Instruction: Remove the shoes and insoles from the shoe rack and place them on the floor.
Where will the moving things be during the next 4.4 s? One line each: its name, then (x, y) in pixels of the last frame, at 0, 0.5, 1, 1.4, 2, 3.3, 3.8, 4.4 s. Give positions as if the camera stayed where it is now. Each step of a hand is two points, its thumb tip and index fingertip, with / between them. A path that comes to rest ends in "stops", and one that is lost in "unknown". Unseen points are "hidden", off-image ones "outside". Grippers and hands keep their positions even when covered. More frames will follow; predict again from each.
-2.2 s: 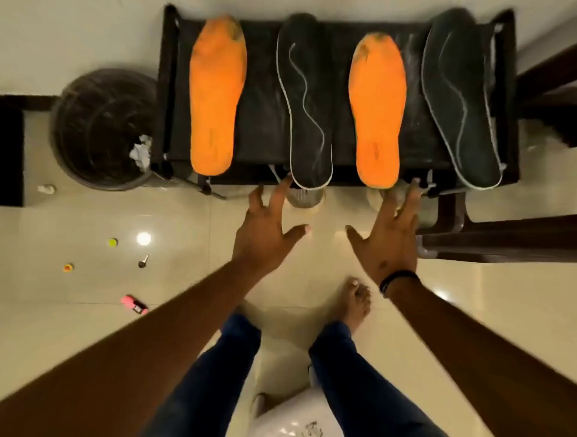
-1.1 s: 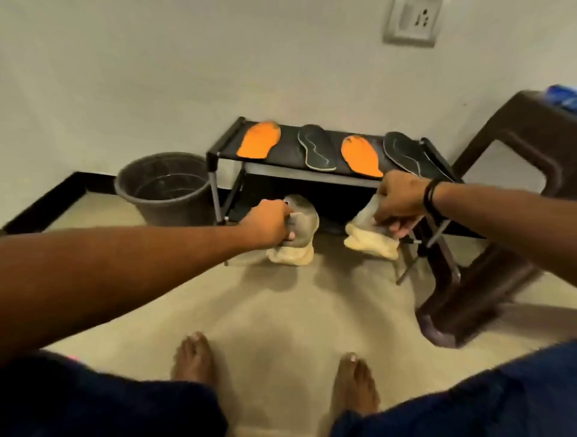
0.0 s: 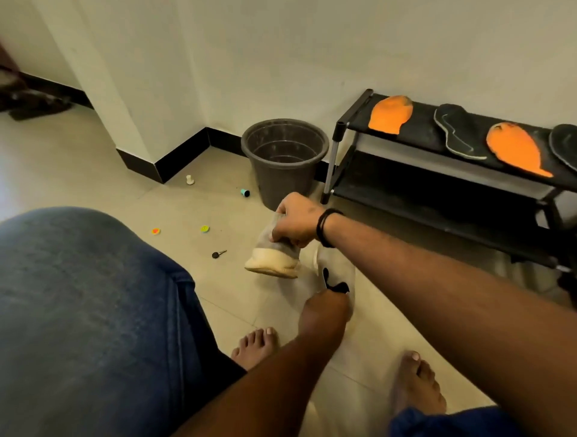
grey slip-on shoe: (335, 270) (329, 264) (323, 258) (313, 273) stops
grey slip-on shoe: (275, 250) (286, 251) (322, 246) stops
orange insole: (390, 114) (390, 114) (390, 114) (390, 114) hidden (427, 81) (384, 324) (372, 312)
orange insole: (516, 148) (516, 148) (516, 148) (516, 148) (516, 148) (527, 128) (434, 290) (421, 331)
right hand: (275, 236)/(278, 234) (276, 277)/(272, 267) (298, 271)/(303, 271) (361, 244)/(350, 249) outside (555, 139)/outside (453, 327)/(449, 305) (450, 338)/(451, 329)

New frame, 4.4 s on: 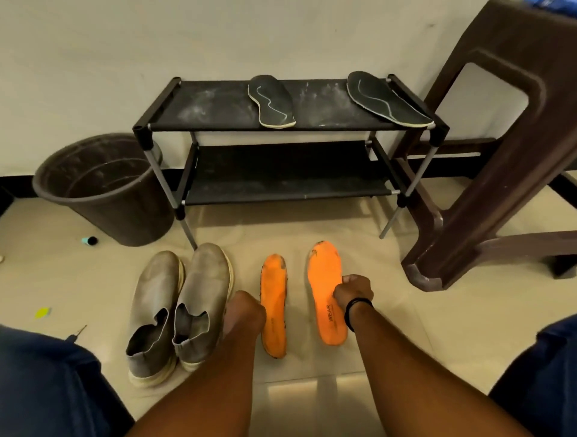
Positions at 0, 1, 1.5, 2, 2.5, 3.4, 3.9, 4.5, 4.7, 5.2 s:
orange insole: (274, 305) (258, 277) stops
orange insole: (326, 291) (299, 295) (301, 280) stops
black insole with wavy line: (271, 101) (271, 101) (271, 101) (273, 105) (316, 69) (346, 261) (341, 289) (334, 307) (336, 312) (336, 312)
black insole with wavy line: (388, 100) (388, 100) (388, 100) (381, 101) (387, 80) (379, 280) (384, 283) (385, 290) (384, 290) (401, 307)
left hand: (254, 309)/(258, 313) (252, 283)/(253, 281) (297, 94)/(307, 109) (278, 104)/(248, 103) (313, 65)/(308, 78) (366, 280)/(352, 282) (336, 283)/(332, 282) (325, 295)/(326, 292) (327, 291)/(329, 289) (387, 267)/(394, 273)
right hand: (341, 292)/(340, 283) (313, 275)/(313, 273) (313, 81)/(303, 86) (398, 95)/(406, 95) (412, 85)/(409, 65) (387, 271)/(383, 275) (395, 279)/(401, 276) (402, 288)/(411, 281) (395, 288)/(403, 277) (420, 274)/(420, 261)

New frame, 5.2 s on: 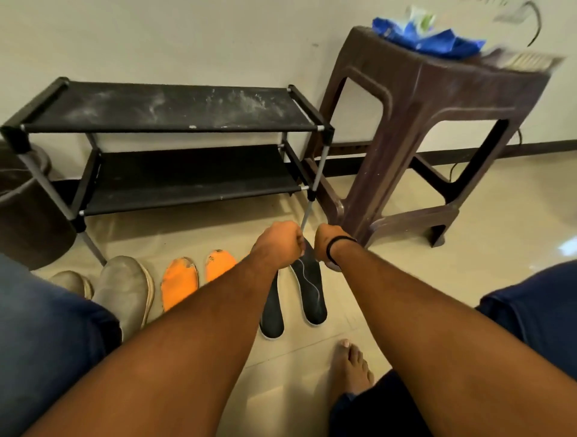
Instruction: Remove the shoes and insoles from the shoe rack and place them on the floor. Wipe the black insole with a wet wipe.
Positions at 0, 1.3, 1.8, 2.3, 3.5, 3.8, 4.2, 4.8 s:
black insole with wavy line: (309, 284) (315, 207) (238, 83) (224, 107) (182, 119) stops
white wet wipe: (420, 18) (420, 18) (420, 18) (420, 18) (419, 18) outside (297, 15) (238, 126)
left hand: (295, 251)/(301, 255) (308, 206)/(306, 185) (238, 65)/(236, 69) (211, 92)/(205, 89) (406, 45)/(405, 54) (411, 22)/(412, 11) (299, 11)/(300, 19) (238, 80)/(230, 105)
right hand: (322, 253)/(323, 242) (333, 170)/(329, 170) (297, 30)/(295, 24) (277, 88)/(273, 82) (426, 29)/(432, 20) outside (331, 21)/(323, 25) (230, 74)/(227, 79)

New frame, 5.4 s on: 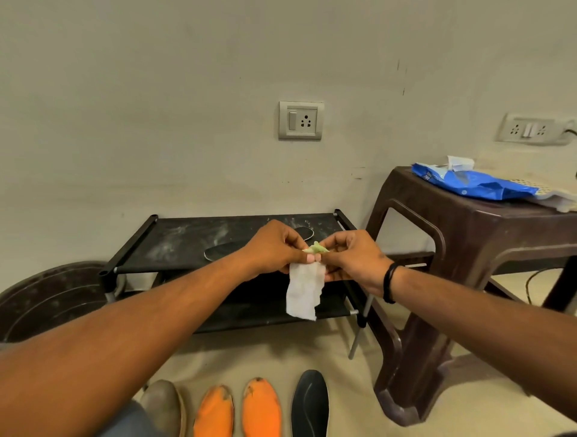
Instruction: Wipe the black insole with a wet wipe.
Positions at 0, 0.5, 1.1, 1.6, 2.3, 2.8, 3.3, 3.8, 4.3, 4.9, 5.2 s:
black insole with wavy line: (242, 247) (242, 247) (242, 247) (278, 241) (255, 243) (265, 249) stops
white wet wipe: (306, 284) (308, 296) (299, 247) (328, 249) (315, 252) (351, 277) (318, 239) (313, 249) (320, 246) (315, 252) (308, 252)
left hand: (314, 258)/(308, 257) (307, 261)/(308, 267) (290, 229)/(290, 222) (288, 247)/(285, 231) (301, 248)/(299, 240) (301, 251)/(301, 242) (302, 252)/(302, 244) (302, 252)/(301, 247) (301, 254)/(289, 252) stops
right hand: (315, 256)/(316, 252) (327, 268)/(320, 261) (316, 218)/(311, 215) (330, 215)/(322, 219) (326, 234)/(323, 236) (346, 247)/(340, 242) (321, 237)/(320, 240) (312, 245)/(310, 248) (320, 244)/(314, 243) (317, 246)/(313, 248) (309, 250)/(307, 251)

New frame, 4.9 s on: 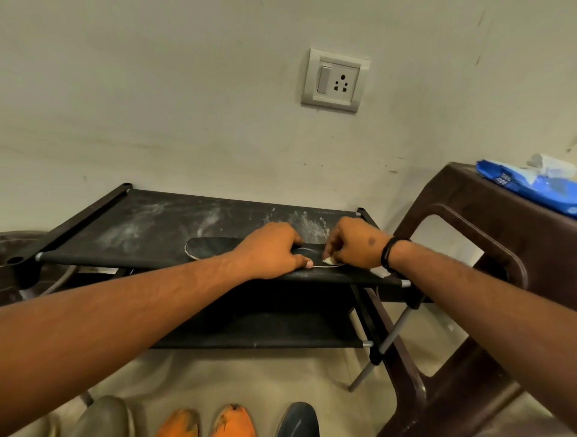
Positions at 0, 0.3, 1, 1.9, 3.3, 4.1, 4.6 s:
white wet wipe: (330, 260) (321, 259) (312, 252) (327, 252) (320, 251) (332, 256) (315, 255)
left hand: (314, 263)/(298, 258) (312, 263)/(296, 258) (311, 256)/(288, 258) (313, 258)/(292, 251) (310, 257)/(289, 256) (311, 256)/(297, 250) (312, 257)/(304, 229)
right hand: (334, 253)/(329, 255) (324, 258)/(319, 258) (316, 251)/(312, 252) (327, 248)/(324, 249) (321, 248)/(314, 249) (333, 254)/(328, 256) (323, 250)/(316, 249)

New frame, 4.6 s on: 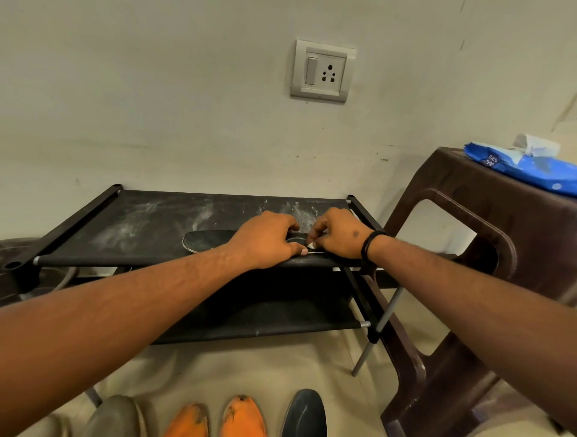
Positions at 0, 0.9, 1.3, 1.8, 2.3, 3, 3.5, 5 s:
white wet wipe: (312, 245) (333, 243) (323, 242) (323, 236) (331, 240) (307, 241) (305, 241) (341, 253)
right hand: (320, 240)/(313, 240) (330, 238)/(329, 238) (324, 236)/(319, 234) (318, 236)/(316, 232) (328, 237)/(325, 234) (315, 237)/(312, 235) (313, 238)/(308, 237) (320, 245)/(317, 245)

